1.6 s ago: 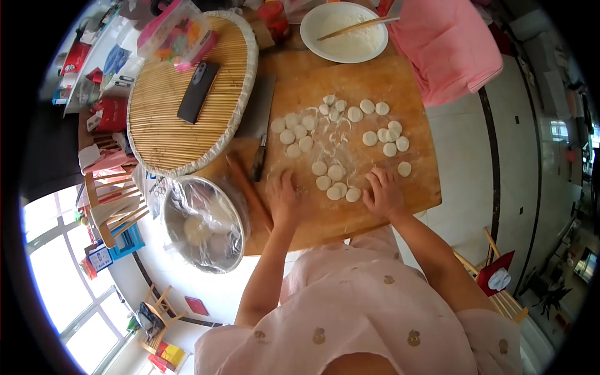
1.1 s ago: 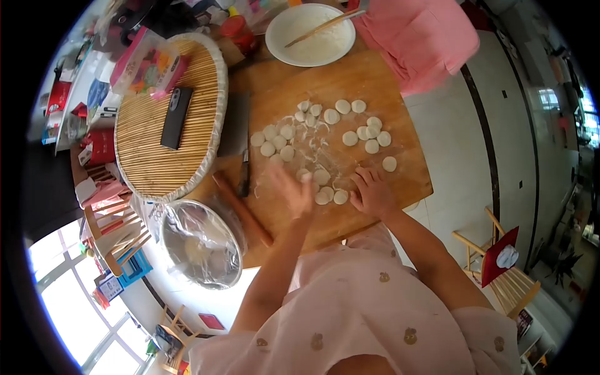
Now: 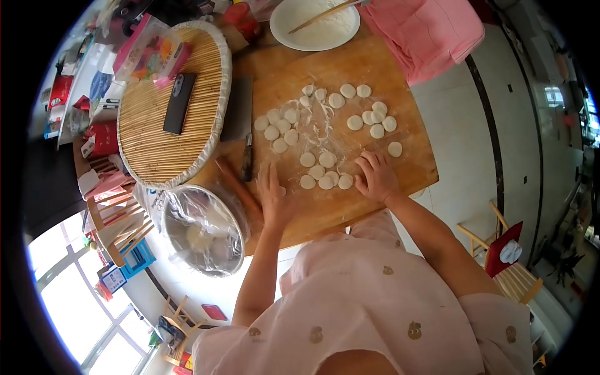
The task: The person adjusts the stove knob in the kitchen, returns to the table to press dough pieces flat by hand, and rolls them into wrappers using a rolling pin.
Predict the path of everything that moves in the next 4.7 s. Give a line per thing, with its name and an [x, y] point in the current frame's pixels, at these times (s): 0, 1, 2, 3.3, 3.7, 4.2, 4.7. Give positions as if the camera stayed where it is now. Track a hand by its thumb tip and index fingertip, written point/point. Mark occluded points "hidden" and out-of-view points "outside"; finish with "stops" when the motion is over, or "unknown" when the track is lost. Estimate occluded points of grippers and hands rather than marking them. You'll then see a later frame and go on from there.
round dough piece: [307, 90] [307, 90] [307, 90] [307, 90] [307, 90] [314, 92] [287, 214]
left hand: [291, 185]/[275, 164] [300, 154]/[291, 146] [306, 179]/[276, 157] [289, 179]/[273, 155] [298, 171]/[275, 143] [311, 101]/[314, 84] [292, 211]/[289, 205]

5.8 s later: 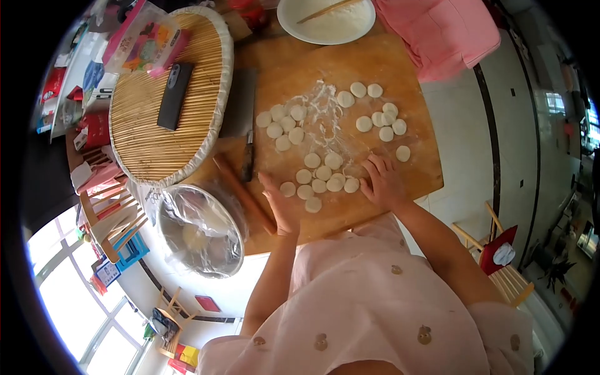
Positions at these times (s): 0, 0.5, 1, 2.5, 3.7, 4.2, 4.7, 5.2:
round dough piece: hidden hidden hidden hidden [353, 166] [306, 203] [321, 194] [338, 185]
bunch of dough discs: [303, 155] [311, 141] [305, 131] [296, 126] stops
left hand: [278, 186]/[263, 171] [337, 173]/[314, 138] [355, 175]/[359, 146] [321, 184]/[289, 161] [335, 184]/[330, 164] [312, 208]/[311, 191] [322, 181]/[285, 160] [317, 166]/[279, 153]

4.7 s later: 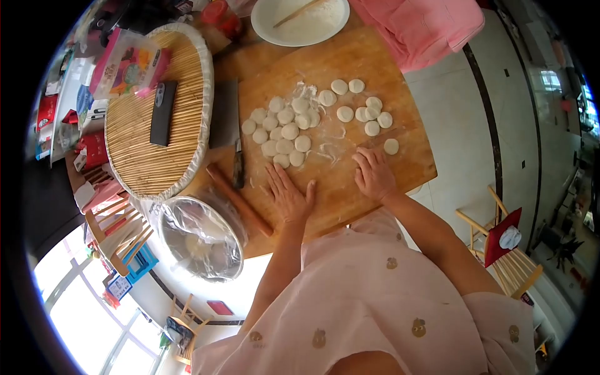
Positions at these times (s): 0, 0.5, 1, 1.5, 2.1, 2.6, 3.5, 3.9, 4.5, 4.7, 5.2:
round dough piece: [311, 195] [326, 184] [343, 172] [343, 172] [343, 172] [343, 172] [343, 172] [343, 172] hidden hidden hidden
round dough piece: [356, 85] [356, 85] [356, 85] [356, 85] [356, 85] [356, 85] [352, 82] [283, 108] stops
round dough piece: [339, 86] [339, 86] [339, 86] [339, 86] [339, 86] [339, 86] [331, 86] [258, 125] stops
bunch of dough discs: [281, 129] [281, 129] [283, 126] [301, 124] [317, 140] [324, 145] [330, 149] [317, 151] [277, 143] [278, 152] [275, 155]
left hand: [313, 181]/[274, 164] [303, 168]/[266, 158] [302, 160]/[273, 143] [300, 137]/[276, 117] [304, 133]/[283, 97] [329, 141]/[332, 102] [348, 121]/[355, 94] [323, 177]/[310, 141] [284, 189]/[265, 164] [296, 199]/[268, 180] [268, 213]/[240, 211]
right hand: [359, 171]/[355, 155] [358, 171]/[355, 156] [357, 170]/[355, 156] [356, 170]/[354, 157] [356, 174]/[353, 160] [355, 175]/[351, 160] [343, 129]/[355, 83] [339, 172]/[329, 123] [278, 173]/[281, 134] [267, 121]/[259, 96] [304, 180]/[291, 155]

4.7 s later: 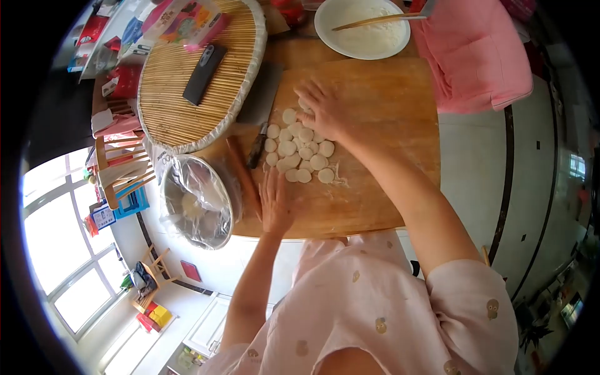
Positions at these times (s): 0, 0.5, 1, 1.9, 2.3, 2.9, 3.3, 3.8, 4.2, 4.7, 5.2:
wooden rolling pin: [247, 180] [245, 177] [260, 191] [377, 172] [381, 168] [386, 165] [386, 164] [382, 167] [382, 168] [380, 177] [375, 186]
round dough piece: hidden hidden hidden hidden hidden hidden hidden hidden [326, 160] [352, 180] [356, 177]
left hand: [300, 197]/[280, 170] [269, 200]/[245, 189] [281, 222]/[270, 213] [258, 157]/[245, 140] [349, 93]/[349, 75] [373, 38]/[367, 35] [371, 33]/[365, 37] [340, 156]/[344, 147] [342, 169]/[341, 163] [357, 188]/[356, 176] [355, 180]/[357, 171]
right hand: [299, 116]/[300, 90] [313, 182]/[310, 156] [280, 204]/[274, 173] [377, 177]/[367, 172] [379, 178]/[373, 161] [376, 178]/[373, 162] [376, 178]/[374, 162] [379, 177]/[374, 161] [380, 176]/[375, 160] [379, 185]/[376, 168] [373, 195]/[372, 179]

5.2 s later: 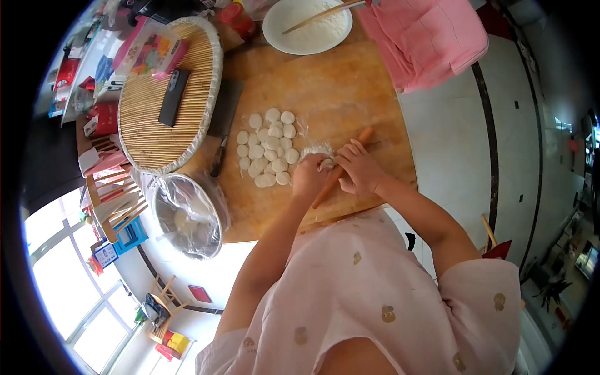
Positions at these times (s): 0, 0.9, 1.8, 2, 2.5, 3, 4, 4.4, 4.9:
wooden rolling pin: [342, 167] [341, 158] [348, 167] [343, 161] [338, 156] [338, 155] [341, 154] [341, 160] [344, 163]
round dough piece: [326, 164] [328, 162] [330, 167] [324, 164] [329, 171] [329, 173] [326, 175] stops
left hand: [326, 166]/[326, 158] [327, 166]/[320, 165] [322, 164]/[319, 164] [323, 166]/[322, 165] [326, 167]/[321, 169] [326, 164]/[320, 166] [318, 168]/[317, 167] [323, 171]/[321, 172] [323, 174]/[318, 174]
right hand: [344, 177]/[340, 162] [331, 145]/[324, 125] [338, 155]/[332, 135] [327, 146]/[321, 125] [319, 140]/[315, 120] [317, 140]/[310, 120] [314, 144]/[308, 123] [319, 151]/[313, 129] [320, 155]/[315, 131]

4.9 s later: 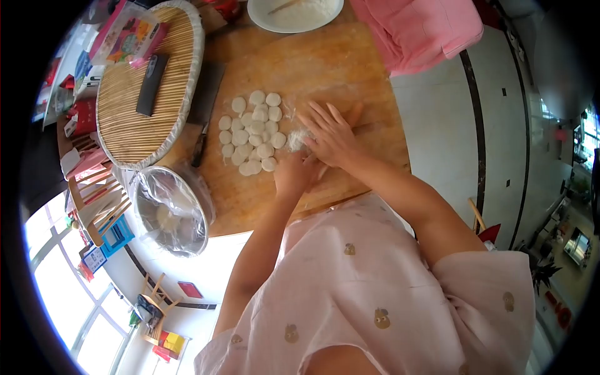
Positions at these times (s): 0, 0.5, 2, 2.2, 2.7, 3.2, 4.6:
wooden rolling pin: [335, 146] [336, 148] [338, 150] [339, 148] [340, 151] [337, 146] [342, 157]
round dough piece: [311, 160] [309, 162] [310, 67] stops
round dough piece: hidden hidden [271, 127] [272, 126] [305, 147] [315, 151] [319, 153]
left hand: [312, 159]/[307, 159] [309, 163]/[306, 162] [285, 152]/[285, 132] [277, 146]/[282, 131] [309, 149]/[305, 141] [317, 150]/[314, 146] [314, 151]/[310, 146]
right hand: [309, 138]/[303, 113] [309, 143]/[303, 116] [328, 142]/[333, 141] [326, 142]/[332, 141] [331, 145]/[333, 140] [321, 129]/[315, 107] [336, 143]/[328, 121]

